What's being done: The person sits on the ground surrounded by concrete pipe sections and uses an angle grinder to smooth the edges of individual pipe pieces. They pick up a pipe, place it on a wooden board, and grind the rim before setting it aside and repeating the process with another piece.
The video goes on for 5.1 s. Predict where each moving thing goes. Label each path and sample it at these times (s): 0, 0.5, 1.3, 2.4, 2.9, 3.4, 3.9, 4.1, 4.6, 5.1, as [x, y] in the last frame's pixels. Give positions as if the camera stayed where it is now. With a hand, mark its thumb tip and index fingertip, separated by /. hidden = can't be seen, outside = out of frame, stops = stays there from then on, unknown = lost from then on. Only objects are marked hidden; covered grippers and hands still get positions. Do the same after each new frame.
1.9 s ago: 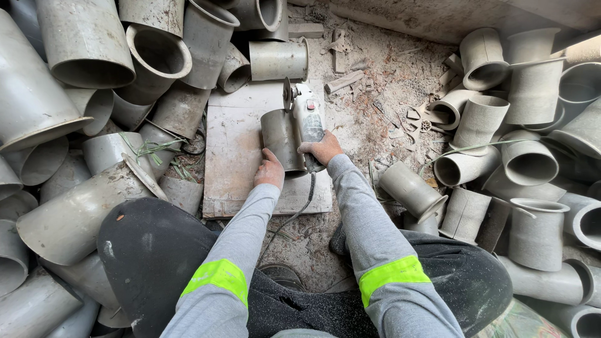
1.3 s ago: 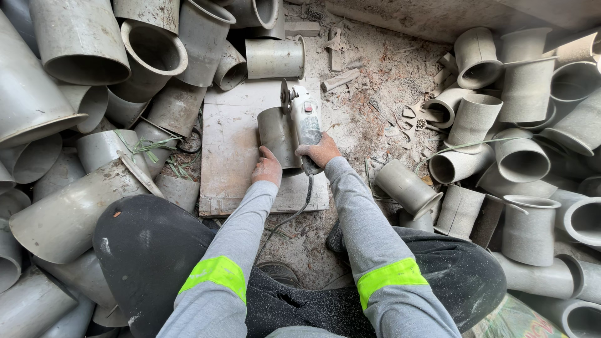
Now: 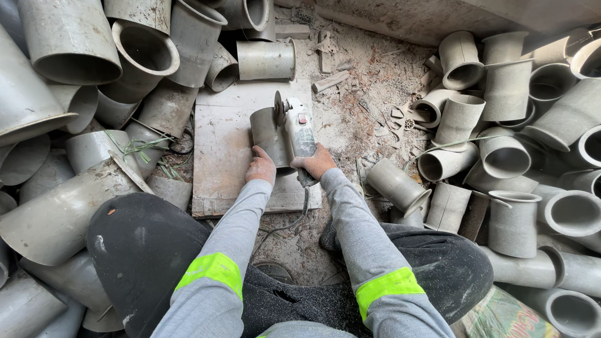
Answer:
white angle grinder: [300, 133] [300, 141] [302, 148] [304, 160] [304, 166] [305, 171] [306, 174] [308, 175] [353, 163] [340, 161]
gray flanged pipe section: [269, 138] [269, 139] [269, 139] [269, 138] [269, 138] [268, 138] [269, 138] [270, 136] [269, 162] hidden
left hand: [264, 161]/[252, 146] [263, 161]/[250, 147] [263, 160]/[251, 146] [263, 160]/[251, 146] [263, 160]/[251, 146] [263, 160]/[251, 146] [263, 160]/[251, 148] [263, 157]/[252, 145] [262, 137]/[254, 130] unknown
right hand: [295, 164]/[311, 151] [296, 173]/[311, 158] [297, 179]/[310, 164] [299, 192]/[318, 173] [300, 199]/[318, 181] [300, 204]/[322, 183] [301, 208]/[323, 187] [303, 209]/[319, 189] [339, 193]/[347, 182] [330, 190]/[338, 179]

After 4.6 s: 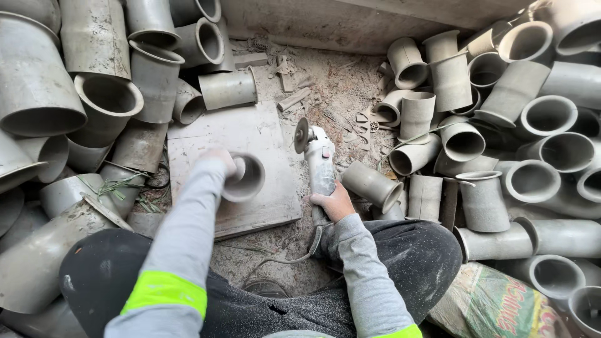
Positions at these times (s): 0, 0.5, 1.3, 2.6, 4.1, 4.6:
white angle grinder: [320, 167] [309, 167] [300, 163] [304, 163] [265, 133] [266, 137]
stained gray flanged pipe section: [49, 252] [49, 252] [56, 245] [250, 170] [243, 158] [243, 158]
right hand: [310, 198]/[318, 186] [302, 196]/[310, 185] [296, 197]/[303, 183] [296, 194]/[304, 180] [263, 160]/[276, 149] [265, 165]/[278, 153]

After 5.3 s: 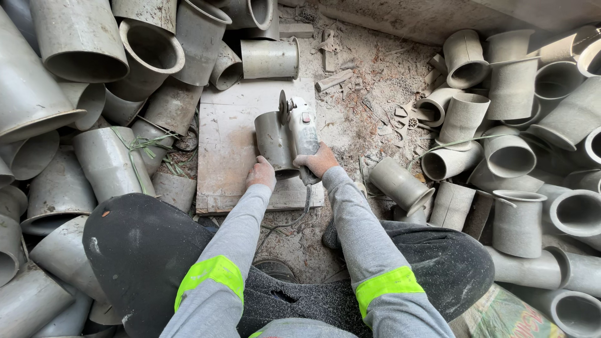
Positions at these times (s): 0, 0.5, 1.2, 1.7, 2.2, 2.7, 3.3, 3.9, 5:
white angle grinder: [303, 132] [304, 138] [306, 148] [308, 154] [309, 163] [308, 168] [309, 175] [310, 179] [343, 162]
left hand: [266, 169]/[259, 162] [266, 168]/[259, 162] [266, 168]/[259, 163] [265, 167]/[259, 163] [265, 166]/[258, 163] [265, 166]/[258, 162] [264, 165]/[257, 161] [265, 164]/[258, 161] outside
right hand: [298, 163]/[312, 150] [298, 168]/[313, 155] [300, 179]/[315, 164] [302, 186]/[315, 170] [302, 194]/[319, 176] [302, 200]/[319, 182] [303, 208]/[322, 189] [304, 213]/[319, 194] [334, 188]/[336, 186]

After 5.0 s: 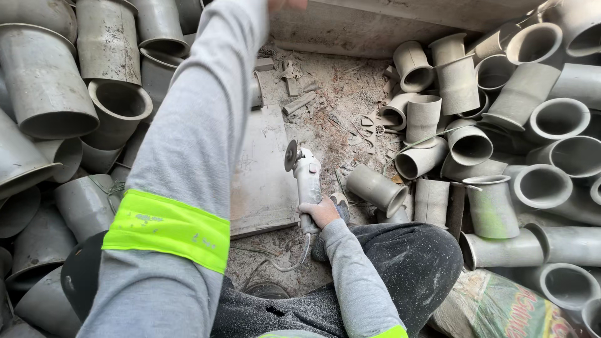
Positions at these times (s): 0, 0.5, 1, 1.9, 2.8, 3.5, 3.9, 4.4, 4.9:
white angle grinder: [307, 182] [300, 183] [292, 180] [292, 177] [302, 173] [291, 181] [312, 165] [318, 162] [321, 159]
smooth gray flanged pipe section: [89, 207] [89, 207] [89, 200] [121, 199] [238, 169] [239, 164] [233, 120] stops
green twine: [115, 191] [115, 191] [115, 191] [117, 141] [211, 149] [217, 143] [205, 171] [190, 206] [177, 238]
left hand: [282, 10]/[269, 7] [181, 164]/[174, 162] [116, 227]/[121, 216] [105, 187]/[105, 174] [241, 167]/[239, 169] [250, 162]/[248, 162] [187, 158]/[186, 161] [113, 185]/[105, 190] [208, 143]/[197, 142]
right hand: [302, 208]/[305, 206] [295, 210]/[298, 202] [288, 210]/[292, 200] [288, 208]/[293, 197] [295, 209]/[303, 192] [286, 212]/[306, 188] [300, 198]/[311, 181] [307, 193]/[316, 179] [309, 187]/[318, 176]

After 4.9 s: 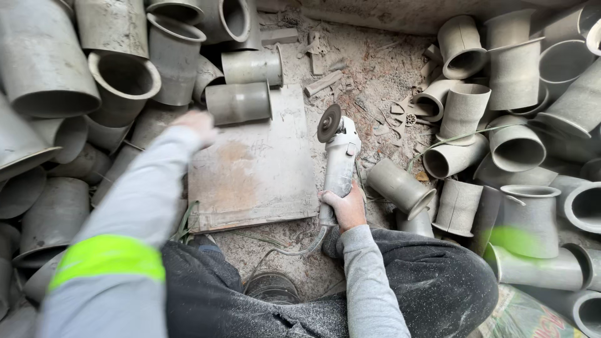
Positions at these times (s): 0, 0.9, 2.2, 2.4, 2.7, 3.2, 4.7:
white angle grinder: [340, 161] [315, 158] [261, 141] [260, 139] [261, 138] [262, 135] [266, 147]
smooth gray flanged pipe section: [239, 103] [261, 151] [226, 174] stops
left hand: [216, 131]/[205, 130] [257, 182]/[254, 176] [241, 190]/[230, 176] [242, 188]/[231, 175] stops
right hand: [324, 193]/[335, 180] [302, 191]/[313, 177] [258, 176]/[273, 157] [258, 173]/[273, 155] [259, 169]/[273, 152] [259, 168]/[275, 150] [264, 180]/[280, 162]

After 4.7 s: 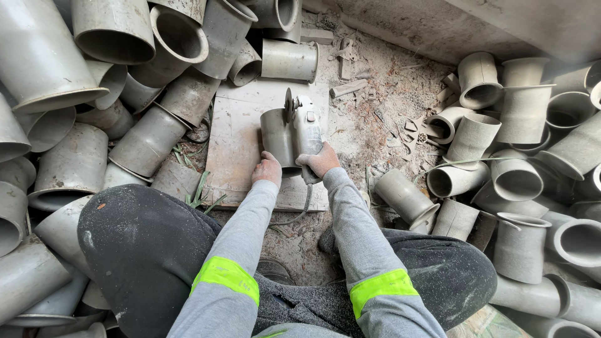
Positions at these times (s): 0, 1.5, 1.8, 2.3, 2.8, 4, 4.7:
white angle grinder: [307, 131] [311, 148] [312, 152] [315, 158] [314, 163] [314, 175] [315, 179]
right hand: [300, 161]/[314, 149] [304, 179]/[319, 163] [304, 182]/[318, 166] [307, 189]/[323, 175] [306, 194]/[325, 178] [306, 207]/[332, 187] [307, 211]/[329, 192]

